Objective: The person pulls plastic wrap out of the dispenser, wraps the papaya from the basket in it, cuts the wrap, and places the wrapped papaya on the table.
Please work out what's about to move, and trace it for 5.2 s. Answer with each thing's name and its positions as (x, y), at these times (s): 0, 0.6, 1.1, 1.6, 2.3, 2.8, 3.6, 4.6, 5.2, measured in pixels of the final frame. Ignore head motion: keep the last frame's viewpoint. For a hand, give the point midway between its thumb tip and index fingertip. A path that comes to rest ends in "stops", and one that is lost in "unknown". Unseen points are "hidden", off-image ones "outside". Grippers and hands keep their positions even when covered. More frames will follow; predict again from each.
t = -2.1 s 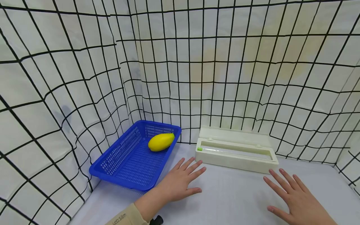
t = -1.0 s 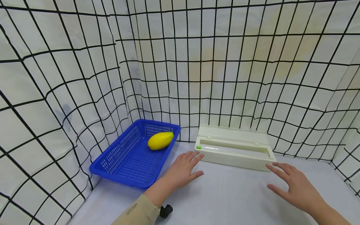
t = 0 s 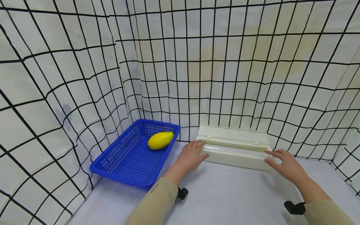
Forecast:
clear plastic wrap: (233, 151) (233, 151) (234, 151) (234, 151) (235, 150) (235, 149) (236, 147) (237, 146) (238, 144)
left hand: (200, 147) (199, 147) (199, 148) (199, 145) (200, 143) (201, 145) (200, 140) (200, 136) (200, 134)
right hand: (257, 156) (255, 157) (255, 157) (256, 154) (257, 152) (257, 149) (263, 146) (266, 141) (268, 139)

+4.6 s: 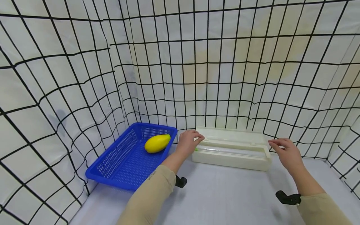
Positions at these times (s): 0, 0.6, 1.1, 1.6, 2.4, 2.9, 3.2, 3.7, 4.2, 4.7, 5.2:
clear plastic wrap: (234, 147) (234, 145) (235, 143) (235, 141) (236, 137) (237, 135) (237, 134) (238, 132) (239, 135) (243, 142) (243, 158)
left hand: (197, 138) (197, 136) (197, 132) (196, 128) (197, 121) (197, 117) (197, 114) (197, 111) (197, 117) (198, 131) (195, 159)
right hand: (262, 142) (264, 139) (265, 136) (268, 131) (271, 124) (273, 121) (275, 118) (278, 115) (284, 123) (295, 138) (298, 167)

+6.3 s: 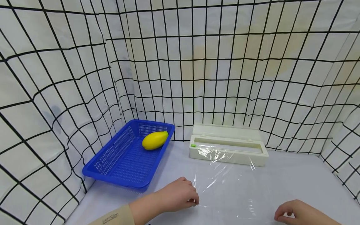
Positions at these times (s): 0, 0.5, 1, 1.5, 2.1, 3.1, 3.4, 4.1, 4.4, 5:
clear plastic wrap: (233, 182) (232, 184) (231, 187) (231, 189) (228, 187) stops
left hand: (189, 204) (189, 207) (188, 211) (188, 210) (181, 188) (150, 132) (147, 132) (150, 137) (150, 137) (148, 135)
right hand: (269, 218) outside (263, 224) (266, 222) (262, 197) (258, 153) stops

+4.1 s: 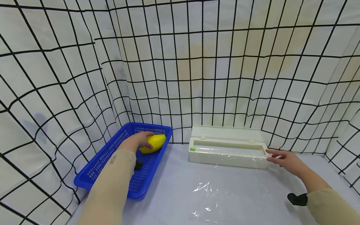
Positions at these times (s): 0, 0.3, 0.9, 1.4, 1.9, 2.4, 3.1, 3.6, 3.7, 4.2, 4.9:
yellow papaya: (153, 144) (153, 144) (149, 143) (149, 134) (169, 132) (201, 145) (230, 172) (229, 177) stops
left hand: (147, 140) (147, 141) (144, 139) (143, 130) (162, 129) (192, 143) (219, 170) (219, 174) (219, 175) (219, 175) (217, 173)

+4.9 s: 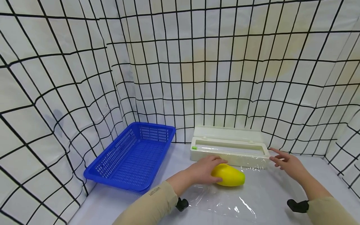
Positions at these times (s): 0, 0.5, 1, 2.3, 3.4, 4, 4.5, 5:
clear plastic wrap: (229, 189) (229, 189) (229, 189) (231, 189) (234, 178) (232, 170) stops
left hand: (218, 170) (209, 167) (198, 187) (185, 204) (188, 181) (191, 166) (193, 159) (193, 159)
right hand: (262, 153) (260, 160) (255, 188) (265, 224) (267, 190) (261, 171) (259, 163) (255, 164)

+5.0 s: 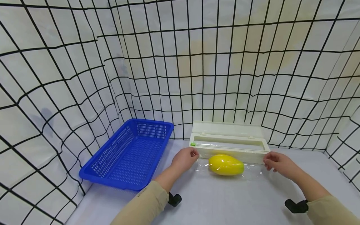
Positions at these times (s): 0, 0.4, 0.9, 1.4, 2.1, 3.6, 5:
left hand: (191, 157) (193, 161) (190, 157) (209, 165) (211, 165) (211, 165) (212, 160)
right hand: (255, 160) (253, 166) (254, 166) (255, 163) (236, 165) (225, 167) (229, 156)

